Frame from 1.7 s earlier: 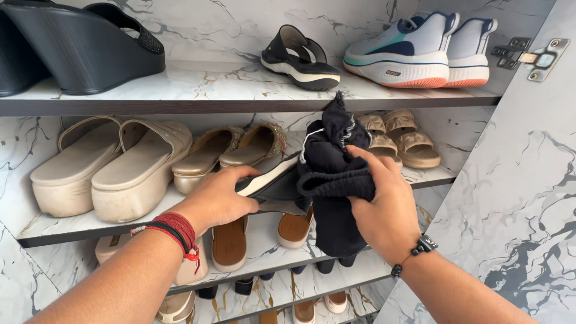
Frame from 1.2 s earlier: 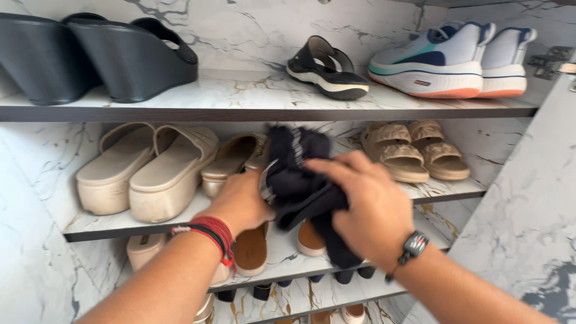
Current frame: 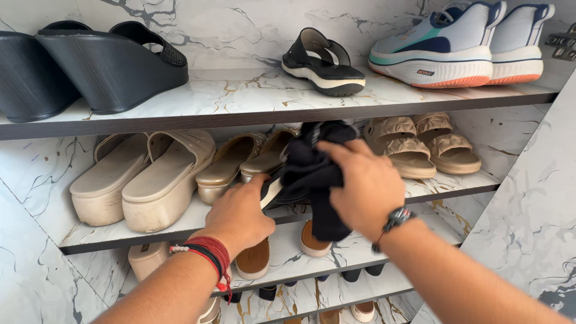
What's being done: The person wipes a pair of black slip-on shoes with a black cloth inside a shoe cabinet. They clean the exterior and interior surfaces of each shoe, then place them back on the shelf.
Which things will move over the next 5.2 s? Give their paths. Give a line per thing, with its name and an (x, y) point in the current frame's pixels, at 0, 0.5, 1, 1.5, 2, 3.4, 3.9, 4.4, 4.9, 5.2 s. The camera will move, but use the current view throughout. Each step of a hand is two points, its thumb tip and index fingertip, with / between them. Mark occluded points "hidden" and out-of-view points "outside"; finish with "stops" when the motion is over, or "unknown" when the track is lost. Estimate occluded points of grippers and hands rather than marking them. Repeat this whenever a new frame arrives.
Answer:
black cloth: (317, 173) (323, 196) (298, 203) (342, 174) (332, 274) (340, 253) (368, 188) (349, 194) (390, 259) (384, 183)
black slip-on sandal with white sole stripe: (281, 191) (268, 189) (262, 195) (277, 189) (280, 192) (295, 193) (292, 226) (300, 230) (308, 222) (306, 223)
left hand: (260, 223)/(262, 180) (262, 226)/(255, 175) (262, 216)/(265, 176) (270, 188)/(276, 197) (270, 191)/(274, 202) (264, 224)/(286, 224) (261, 225)/(285, 234) (293, 234)/(283, 239) (294, 232)/(287, 239) (298, 233)/(289, 238)
right hand: (343, 192)/(321, 145) (361, 205)/(324, 162) (325, 240)/(298, 185) (365, 181)/(356, 135) (356, 260)/(319, 231) (352, 237)/(327, 208) (387, 178)/(377, 156) (365, 188)/(361, 161) (397, 245)/(382, 222) (404, 176)/(390, 152)

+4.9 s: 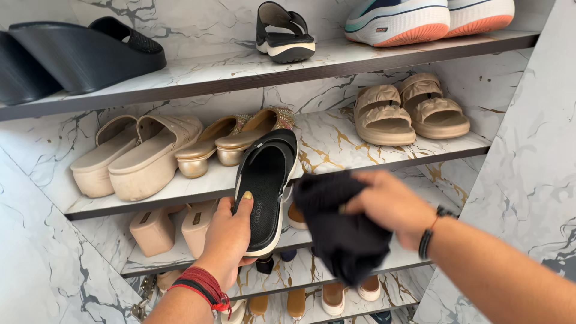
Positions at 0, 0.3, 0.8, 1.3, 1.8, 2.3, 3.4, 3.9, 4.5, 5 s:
black cloth: (340, 221) (322, 145) (278, 171) (313, 124) (304, 157) (323, 184) (324, 201) (273, 156) (288, 137) (264, 164)
black slip-on sandal with white sole stripe: (265, 189) (263, 190) (259, 213) (257, 194) (255, 198) (251, 194) (240, 190) (237, 177) (244, 165) (229, 204)
left hand: (248, 196)/(249, 206) (250, 197)/(250, 205) (252, 202)/(248, 207) (241, 199)/(234, 202) (240, 195)/(240, 202) (228, 193)/(232, 201) (232, 230)/(221, 207) (237, 200)/(222, 171) (236, 202)/(222, 171) (237, 192)/(240, 183)
right hand: (344, 206)/(336, 188) (336, 136)/(328, 116) (289, 174)/(280, 139) (318, 124)/(310, 101) (298, 166)/(308, 129) (320, 177)/(318, 154) (324, 192)/(322, 178) (285, 165)/(283, 133) (292, 134)/(290, 113) (274, 181)/(267, 143)

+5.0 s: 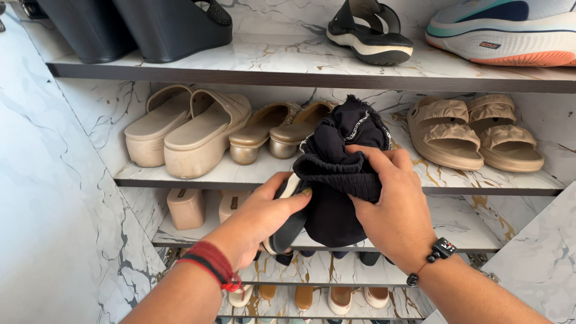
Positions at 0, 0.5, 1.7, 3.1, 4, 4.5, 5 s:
black cloth: (340, 171) (346, 206) (354, 236) (357, 172) (360, 184) (408, 158) (354, 188)
black slip-on sandal with white sole stripe: (290, 205) (314, 178) (312, 172) (307, 191) (326, 215) (344, 186) (314, 208)
left hand: (303, 195)/(300, 183) (301, 173)/(322, 182) (288, 184)/(306, 190) (318, 210)/(306, 183) (312, 266)/(286, 215) (315, 247)/(298, 190) (315, 246)/(287, 192)
right hand: (349, 192)/(349, 150) (361, 228)/(355, 189) (390, 229)/(357, 195) (366, 172)/(378, 135) (383, 197)/(370, 145) (418, 154)/(423, 121) (380, 180)/(364, 148)

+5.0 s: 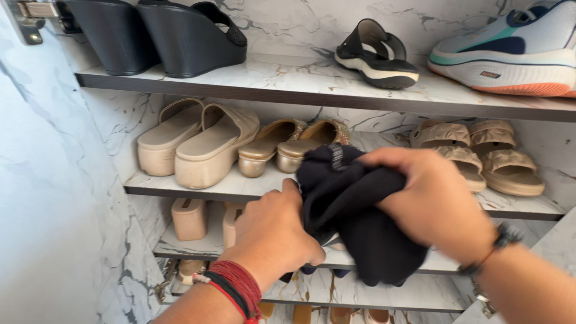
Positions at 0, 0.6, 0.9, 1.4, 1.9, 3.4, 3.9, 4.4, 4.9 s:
black cloth: (356, 207) (383, 194) (348, 240) (339, 229) (359, 193) (370, 228) (349, 254) (311, 194) outside
black slip-on sandal with white sole stripe: (317, 225) (317, 185) (295, 175) (290, 186) (316, 214) (303, 222) (266, 248) (171, 240) (159, 121)
left hand: (318, 262)/(292, 208) (321, 192)/(312, 208) (273, 178)/(291, 194) (274, 187)/(299, 198) (311, 193)/(310, 199) (268, 236)/(286, 241) (244, 212)/(277, 263) (152, 190)/(208, 215) (132, 94)/(191, 106)
right hand: (381, 200)/(366, 169) (396, 191)/(396, 169) (361, 235)/(349, 222) (353, 228)/(343, 217) (375, 202)/(375, 190) (383, 225)/(385, 206) (363, 251)/(356, 222) (343, 183)/(325, 136) outside

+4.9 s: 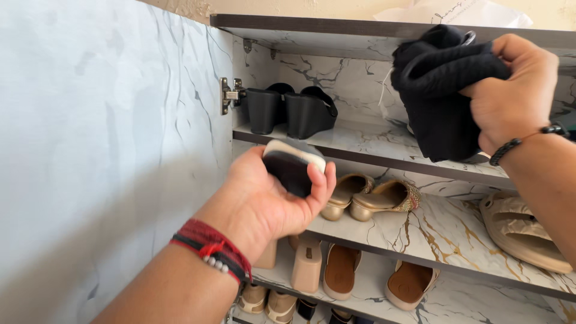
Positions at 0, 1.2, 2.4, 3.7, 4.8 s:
black cloth: (443, 90) (350, 107) (404, 129) (367, 118) (393, 119)
black slip-on sandal with white sole stripe: (293, 166) (278, 161) (277, 191) (272, 201) (273, 203)
left hand: (282, 148)/(314, 158) (255, 147)/(287, 159) (250, 175)/(285, 193) (240, 190)/(282, 206) (241, 189)/(287, 202)
right hand: (458, 76)/(469, 66) (356, 110)/(356, 86) (410, 122)/(389, 103) (367, 115)/(348, 104) (394, 113)/(389, 97)

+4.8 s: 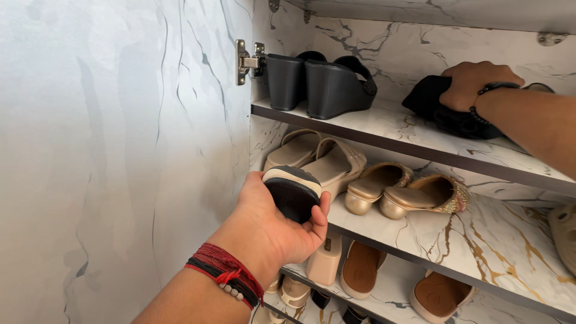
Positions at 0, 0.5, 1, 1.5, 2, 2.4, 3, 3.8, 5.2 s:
black cloth: (445, 108) (438, 115) (465, 165) outside outside outside outside outside outside
black slip-on sandal with white sole stripe: (292, 193) (308, 212) (317, 254) (387, 204) (447, 97) (433, 116) (408, 112) (407, 100) (396, 105)
black wedge sandal: (339, 88) (339, 88) (339, 88) (339, 88) (339, 88) (339, 88) (339, 88) (367, 82) (336, 89)
left hand: (259, 174)/(309, 193) (284, 183)/(327, 207) (325, 210)/(357, 271) outside/(377, 234) (461, 168)/(433, 116) (426, 137)/(418, 112) (399, 163)/(415, 120) (415, 136)/(413, 111) (301, 98)/(280, 58)
right hand: (448, 101)/(445, 81) (454, 106)/(425, 89) (497, 168)/(461, 150) (497, 318)/(474, 288) outside/(519, 313) (534, 315)/(518, 287) (515, 307)/(505, 281) (515, 304)/(508, 280) (517, 314)/(507, 290)

